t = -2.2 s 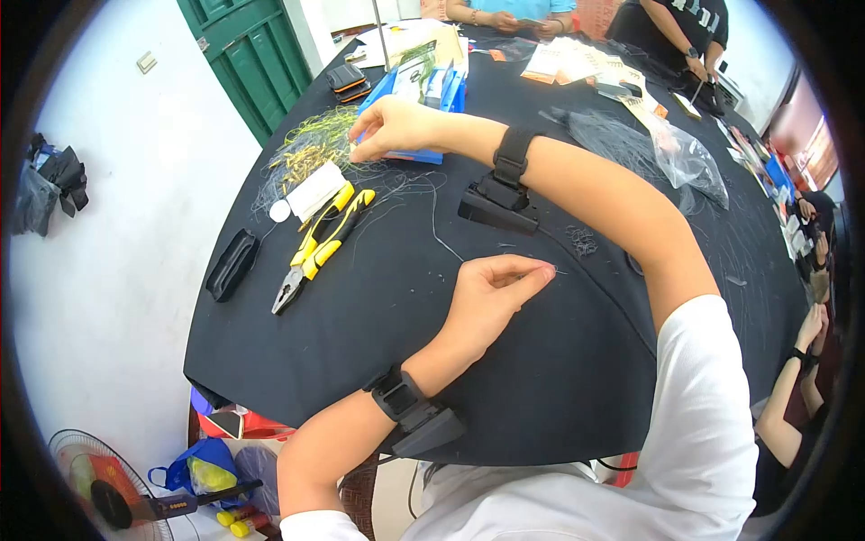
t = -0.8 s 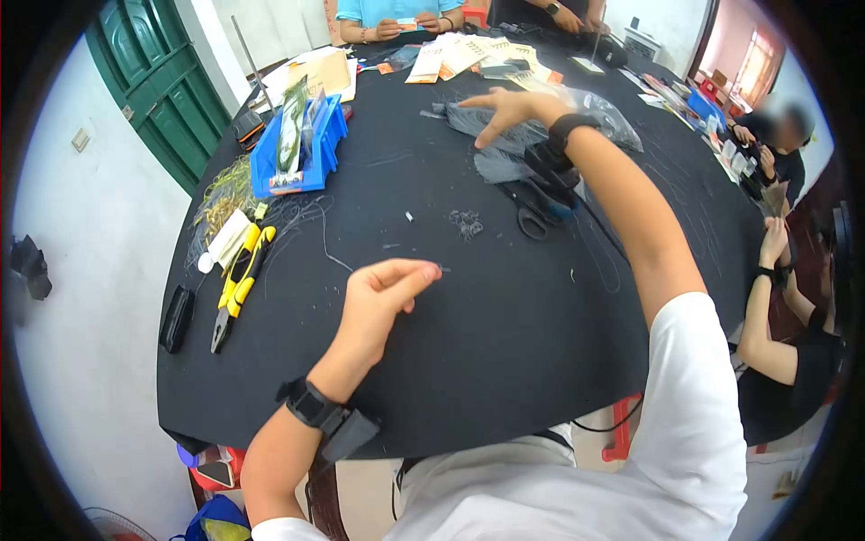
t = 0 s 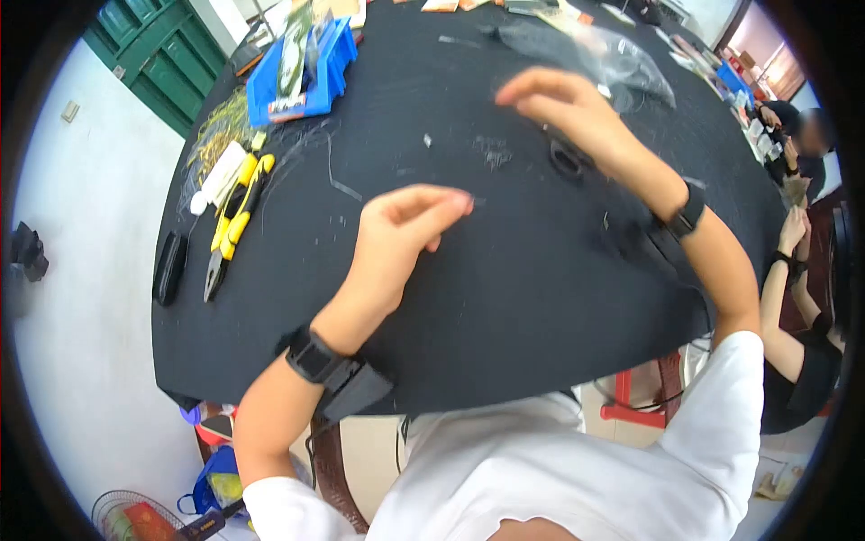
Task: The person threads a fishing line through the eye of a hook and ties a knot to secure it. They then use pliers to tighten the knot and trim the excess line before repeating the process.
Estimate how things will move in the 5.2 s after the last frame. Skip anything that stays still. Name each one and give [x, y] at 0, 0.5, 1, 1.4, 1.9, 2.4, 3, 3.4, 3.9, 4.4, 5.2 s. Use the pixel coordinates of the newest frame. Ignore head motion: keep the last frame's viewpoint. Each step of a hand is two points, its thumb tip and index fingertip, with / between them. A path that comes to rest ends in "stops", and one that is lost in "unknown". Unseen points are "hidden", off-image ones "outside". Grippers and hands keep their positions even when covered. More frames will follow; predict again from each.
small metal fishing hook: [476, 202] [494, 218] [501, 229] [500, 231] [502, 226] [500, 224] [498, 227] [499, 229] [501, 223] [502, 225] [495, 220]
left hand: [461, 206]/[469, 204] [478, 221]/[487, 216] [488, 232]/[495, 227] [488, 232]/[495, 227] [489, 230]/[496, 224] [490, 231]/[494, 225] [489, 232]/[495, 230] [493, 236]/[497, 231] [487, 227]/[493, 225] [487, 230]/[492, 225] [483, 224]/[490, 219]
right hand: [527, 108]/[507, 102] [523, 203]/[503, 201] [514, 233]/[502, 217] [517, 238]/[511, 229] [518, 224]/[510, 224] [509, 232]/[502, 234] [513, 229]/[504, 226] [512, 237]/[508, 227] [516, 233]/[520, 225] [518, 238]/[518, 227] [513, 228]/[512, 219]

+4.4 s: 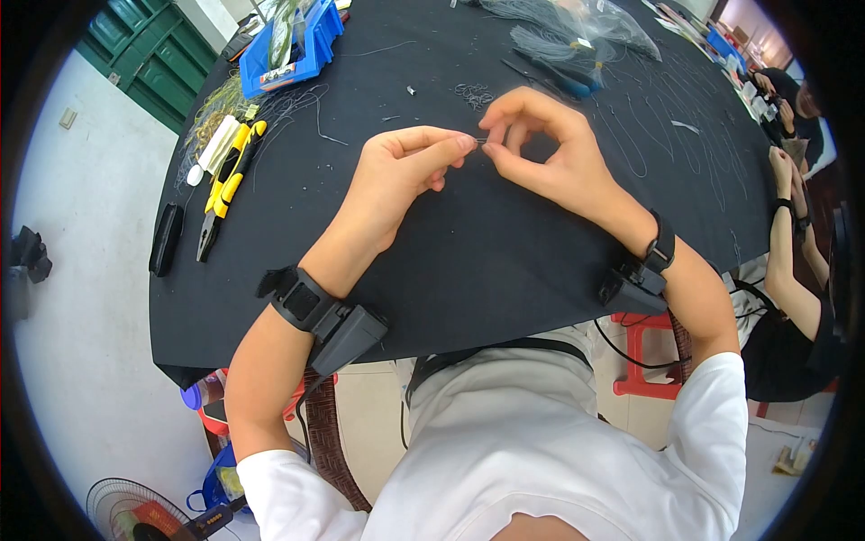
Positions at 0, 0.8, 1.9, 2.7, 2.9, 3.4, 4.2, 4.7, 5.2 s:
small metal fishing hook: [480, 141] [472, 135] [472, 141] [478, 141] [478, 142] [479, 141] [478, 143] [473, 136] [436, 84]
thin strand of fishing line: hidden hidden hidden hidden hidden hidden hidden [481, 135] [427, 159]
left hand: [464, 143]/[471, 144] [459, 136]/[468, 137] [464, 140]/[466, 145] [464, 139]/[472, 145] [464, 140]/[471, 143] [467, 137]/[475, 139] [469, 145]/[472, 145] [464, 138]/[470, 138] [423, 91]/[445, 91]

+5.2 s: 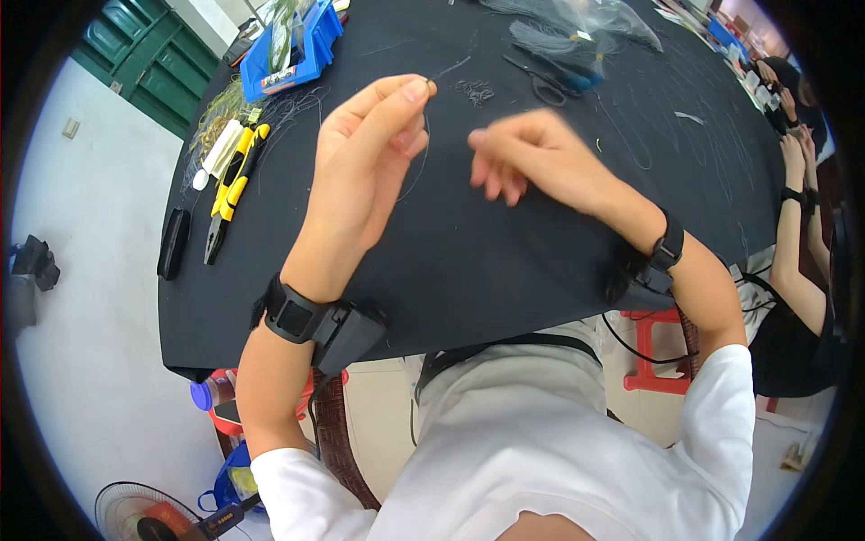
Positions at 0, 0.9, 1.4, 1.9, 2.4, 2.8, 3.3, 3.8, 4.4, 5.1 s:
small metal fishing hook: [431, 83] [446, 111] [470, 133] [476, 138] [488, 140] [481, 137] [485, 142] [486, 141] [460, 125] [452, 123]
thin strand of fishing line: [424, 157] [501, 88] [527, 83] [543, 171] [518, 218] [518, 216] [519, 216] [519, 214] [508, 179] [472, 136]
left hand: [418, 90]/[441, 89] [439, 116]/[447, 121] [461, 135]/[468, 136] [469, 140]/[473, 141] [480, 149]/[483, 144] [470, 143]/[476, 136] [475, 145]/[478, 138] [473, 145]/[477, 137] [454, 128]/[456, 124] [444, 126]/[447, 126]
right hand: [476, 142]/[474, 173] [581, 35]/[549, 32] [599, 26]/[573, 19] [579, 46]/[575, 70] [516, 141]/[531, 162] [513, 145]/[530, 168] [511, 152]/[526, 173] [510, 147]/[522, 171] [501, 121]/[496, 134] [504, 143]/[504, 133]

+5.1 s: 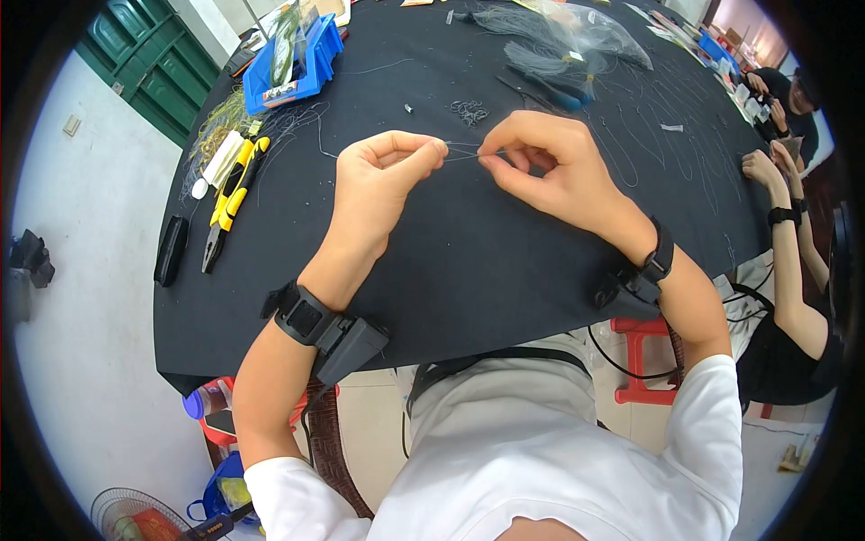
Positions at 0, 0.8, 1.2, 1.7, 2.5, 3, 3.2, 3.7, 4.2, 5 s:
small metal fishing hook: [447, 143] [458, 154] [456, 152] [460, 155] [457, 142] [461, 153] [466, 159] [485, 173] [475, 157] [459, 147]
thin strand of fishing line: [466, 157] [480, 161] [479, 159] [482, 160] [496, 200] [467, 155] [477, 166] [490, 170] [505, 173] [495, 173]
left hand: [440, 147]/[442, 147] [455, 157]/[451, 155] [451, 154]/[450, 153] [455, 159]/[454, 155] [446, 147]/[449, 142] [456, 154]/[452, 152] [463, 165]/[458, 163] [475, 182]/[475, 175] [464, 162]/[463, 157] [449, 151]/[454, 147]
right hand: [496, 164]/[496, 155] [499, 145]/[500, 138] [500, 147]/[501, 140] [505, 143]/[505, 135] [481, 177]/[489, 178] [490, 170]/[493, 162] [492, 157]/[494, 149] [495, 143]/[491, 140] [506, 141]/[507, 140] [505, 141]/[504, 141]

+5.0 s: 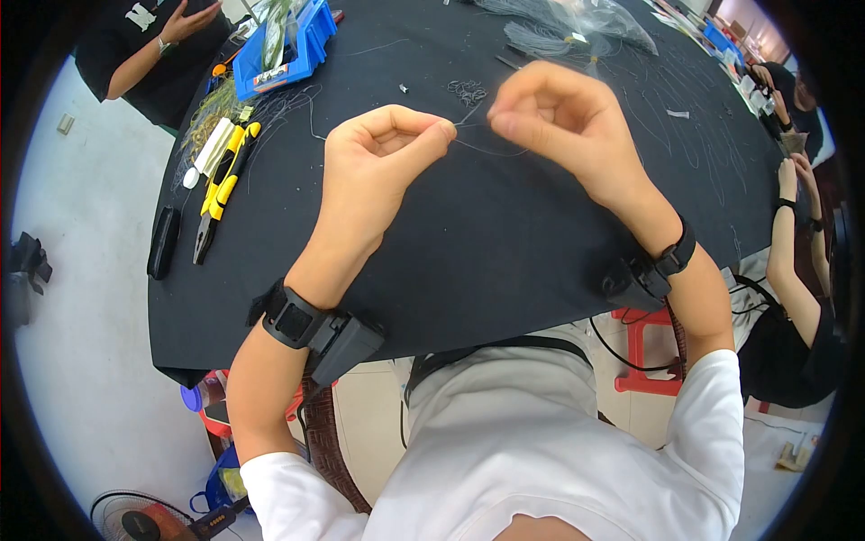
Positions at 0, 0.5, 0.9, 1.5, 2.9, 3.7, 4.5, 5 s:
thin strand of fishing line: [495, 153] [497, 179] [517, 177] [485, 145] [482, 151] [492, 165] [481, 136] [490, 138]
right hand: [505, 119]/[504, 118] [502, 135]/[492, 131] [492, 116]/[487, 118] [498, 132]/[497, 126] [505, 146]/[507, 134] [517, 137]/[515, 128] [517, 126]/[520, 116] [523, 117]/[525, 106]

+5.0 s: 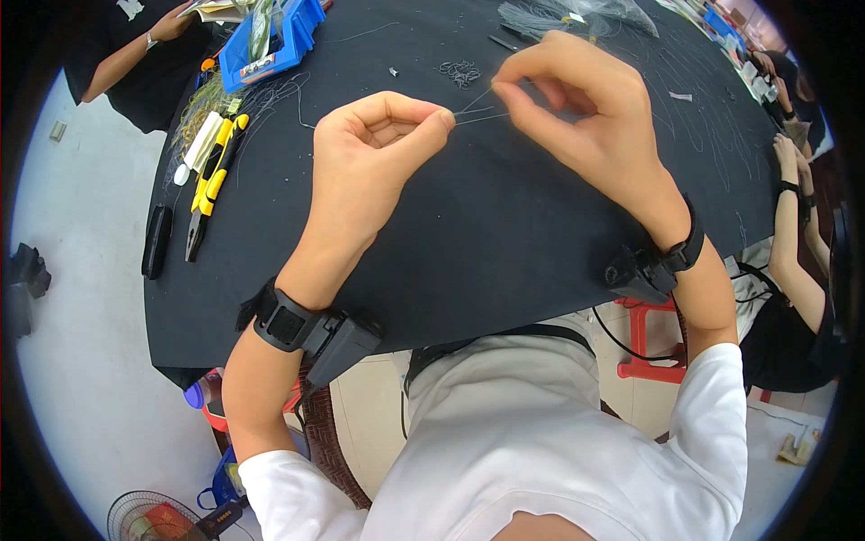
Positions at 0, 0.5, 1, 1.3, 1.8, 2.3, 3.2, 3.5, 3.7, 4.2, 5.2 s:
small metal fishing hook: [454, 116] [455, 116] [464, 110] [441, 95] [448, 109] [479, 140] [462, 113] stops
thin strand of fishing line: [481, 118] [483, 119] [480, 128] [456, 123] [457, 117] [498, 130] [485, 123] [469, 115] [465, 114] [483, 109] [488, 107]
left hand: [443, 120]/[447, 116] [445, 122]/[449, 116] [446, 115]/[453, 110] [423, 98]/[435, 97] [444, 114]/[439, 113] [466, 147]/[465, 141] [449, 121]/[450, 110] stops
right hand: [517, 95]/[519, 83] [515, 89]/[517, 80] [493, 117]/[496, 117] [481, 152]/[490, 143] [489, 121]/[486, 109] [499, 89]/[496, 80] [503, 117]/[480, 97] [501, 116]/[492, 105] [502, 119]/[494, 109] [514, 90]/[495, 87] [494, 116]/[489, 89]

